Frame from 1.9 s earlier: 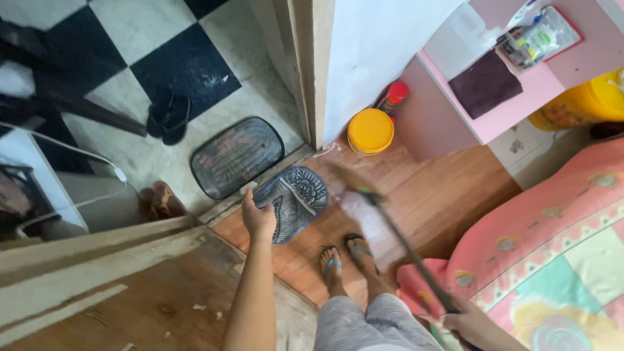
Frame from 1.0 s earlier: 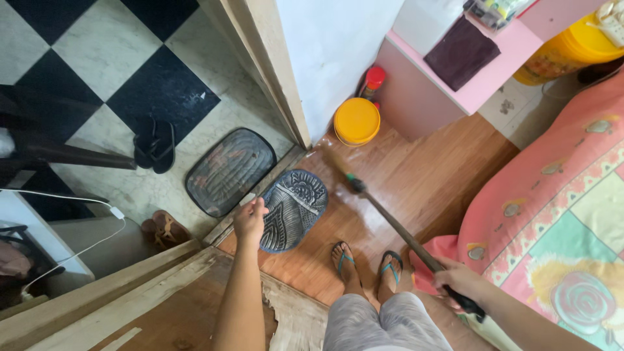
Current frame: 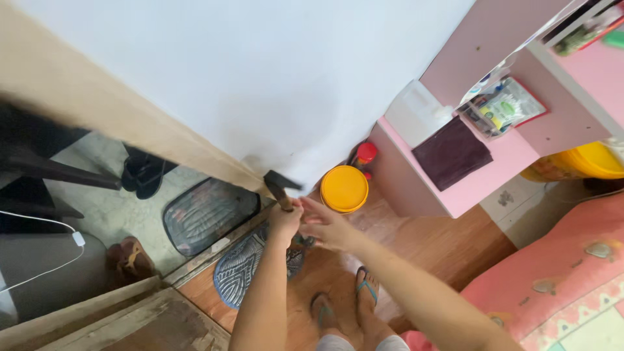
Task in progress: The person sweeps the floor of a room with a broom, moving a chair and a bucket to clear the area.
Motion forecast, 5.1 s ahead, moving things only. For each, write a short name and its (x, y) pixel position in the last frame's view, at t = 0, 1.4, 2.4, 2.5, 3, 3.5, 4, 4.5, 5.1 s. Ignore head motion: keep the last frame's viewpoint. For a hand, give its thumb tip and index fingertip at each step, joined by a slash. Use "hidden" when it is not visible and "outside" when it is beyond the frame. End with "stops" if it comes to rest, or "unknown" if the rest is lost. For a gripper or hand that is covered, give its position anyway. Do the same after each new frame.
broom with dark handle: (291, 213) (304, 175) stops
small plastic bottle with red cap and label: hidden (373, 189) (322, 223) (318, 227) (258, 314) outside outside outside outside
wooden door with metal knob: (146, 330) (146, 330) (146, 330) (146, 330) (146, 330) (146, 330) outside (137, 207) (185, 171)
left hand: (302, 204)/(300, 203) (347, 222)/(346, 209) (333, 233)/(321, 222) (332, 237)/(323, 233) (285, 294)/(261, 284) outside outside outside outside
right hand: (306, 231)/(304, 202) (369, 198)/(371, 189) (321, 219)/(319, 214) (316, 233)/(314, 222) (268, 308)/(255, 287) outside outside outside outside

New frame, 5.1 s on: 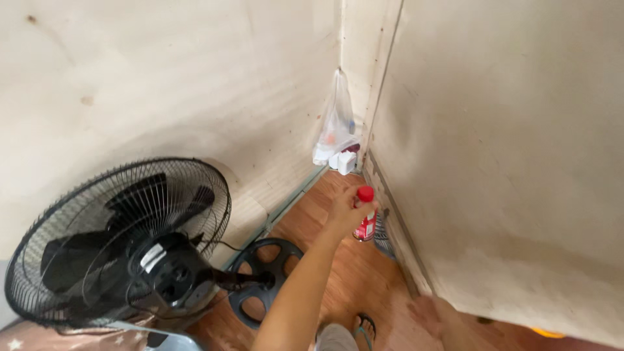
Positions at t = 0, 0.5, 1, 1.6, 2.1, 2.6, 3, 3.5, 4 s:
small plastic bottle with red cap and label: (365, 214) (367, 140) (357, 110) (331, 138) (328, 118) hidden hidden hidden hidden
wooden door with metal knob: (507, 166) (507, 166) (507, 166) (507, 166) (507, 166) (538, 183) (531, 177) (471, 163) (299, 140)
translucent plastic trash bag: (335, 127) (335, 127) (330, 138) (329, 135) (332, 130) (330, 127) (330, 127) (330, 127) hidden
left hand: (377, 205)/(368, 192) (354, 147)/(351, 142) (346, 162)/(348, 152) (325, 152)/(313, 151) (313, 152)/(311, 146) (362, 184)/(357, 167) (445, 296)/(453, 268) (434, 345)/(415, 298) (344, 305)/(339, 287)
right hand: (414, 280)/(411, 277) (364, 147)/(378, 135) (358, 124)/(371, 112) (328, 137)/(342, 132) (359, 187)/(360, 193) (497, 327)/(495, 328) (606, 315)/(598, 300) (451, 311)/(444, 304) (320, 295)/(318, 288)

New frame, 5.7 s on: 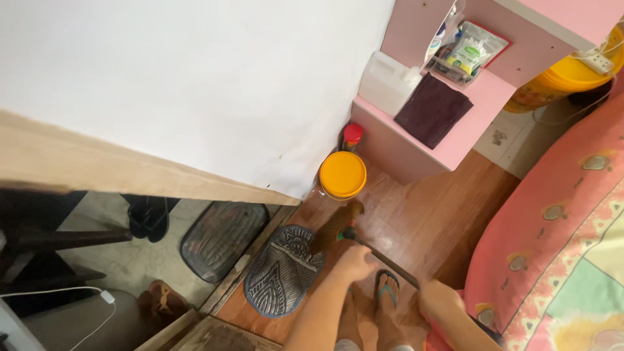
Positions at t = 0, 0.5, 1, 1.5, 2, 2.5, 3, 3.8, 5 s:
broom with dark handle: (382, 258) (393, 220) (381, 198) (410, 233) (409, 237) (393, 243) (381, 245) (380, 229) (363, 276)
small yellow lidded bucket: (342, 175) (342, 175) (344, 181) (336, 208) (307, 287) (306, 297) (304, 297) (297, 301) (283, 300)
left hand: (376, 266)/(372, 252) (349, 216)/(345, 215) (347, 204)/(340, 203) (332, 214)/(331, 216) (302, 282)/(301, 289) (299, 299)/(298, 306) (302, 295)/(300, 302) (294, 299)/(294, 306) (286, 299)/(282, 304)
right hand: (400, 307)/(395, 313) (417, 228)/(420, 231) (401, 189)/(403, 192) (442, 246)/(439, 245) (423, 299)/(419, 282) (402, 290)/(403, 282) (386, 282)/(387, 281) (377, 255)/(383, 258) (400, 343)/(398, 319)

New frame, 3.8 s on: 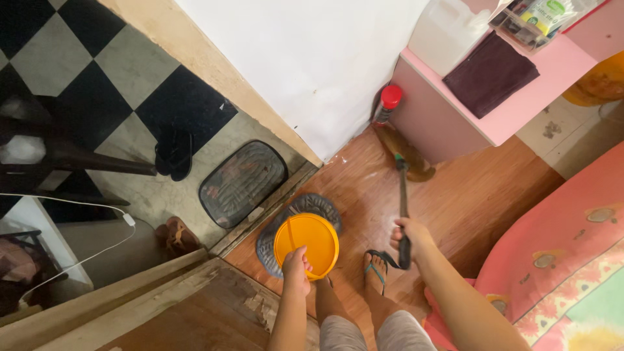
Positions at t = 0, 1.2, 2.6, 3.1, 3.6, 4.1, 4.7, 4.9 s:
broom with dark handle: (404, 190) (372, 233) (390, 205) (444, 170) (433, 121) (440, 122) (421, 150) (377, 163)
small yellow lidded bucket: (306, 246) (292, 243) (320, 224) (349, 191) (371, 151) (372, 143) stops
left hand: (303, 246)/(302, 252) (295, 245)/(291, 250) (321, 227)/(318, 230) (355, 196)/(350, 191) (377, 153)/(374, 148) (378, 144)/(375, 139) (375, 166)/(363, 153) (370, 182)/(363, 165)
right hand: (394, 218)/(400, 223) (402, 303)/(404, 283) (403, 261)/(406, 242) (509, 226)/(477, 227) (461, 106)/(452, 104) (479, 118)/(464, 115) (422, 156)/(426, 155) (386, 165)/(397, 161)

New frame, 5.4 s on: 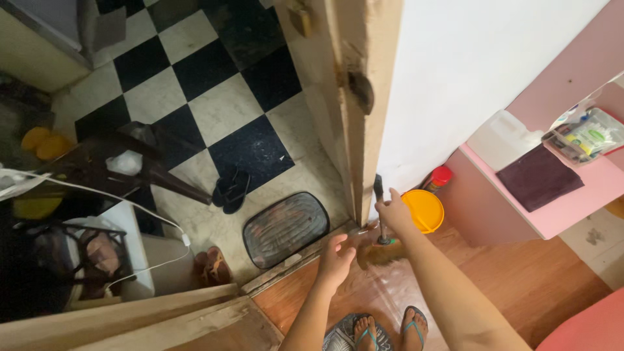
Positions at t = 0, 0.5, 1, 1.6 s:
broom with dark handle: (381, 222) (391, 231) stops
left hand: (353, 250)/(345, 236) (347, 279)/(333, 255) (496, 319)/(465, 271) (557, 346)/(511, 282)
right hand: (377, 202)/(388, 188) (405, 302)/(409, 301) (499, 327)/(517, 287) (556, 350)/(590, 307)

